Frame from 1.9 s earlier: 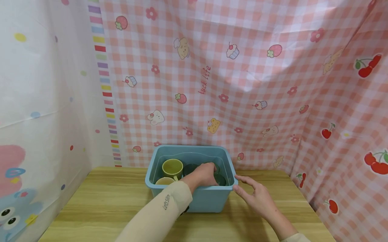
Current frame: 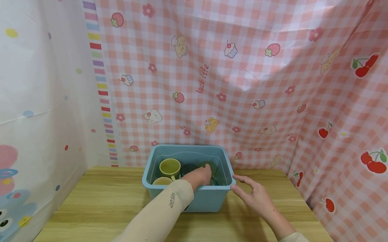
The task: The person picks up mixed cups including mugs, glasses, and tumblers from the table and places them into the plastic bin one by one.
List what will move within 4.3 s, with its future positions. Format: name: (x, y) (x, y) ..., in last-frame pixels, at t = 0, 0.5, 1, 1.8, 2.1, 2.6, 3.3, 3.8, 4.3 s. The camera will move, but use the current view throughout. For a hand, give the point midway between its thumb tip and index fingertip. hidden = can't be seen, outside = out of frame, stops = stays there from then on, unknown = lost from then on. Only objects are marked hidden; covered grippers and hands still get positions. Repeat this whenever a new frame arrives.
left hand: (207, 171) (207, 172) (210, 178) (213, 173) (215, 173) (215, 170) (209, 165) (196, 163) (183, 160)

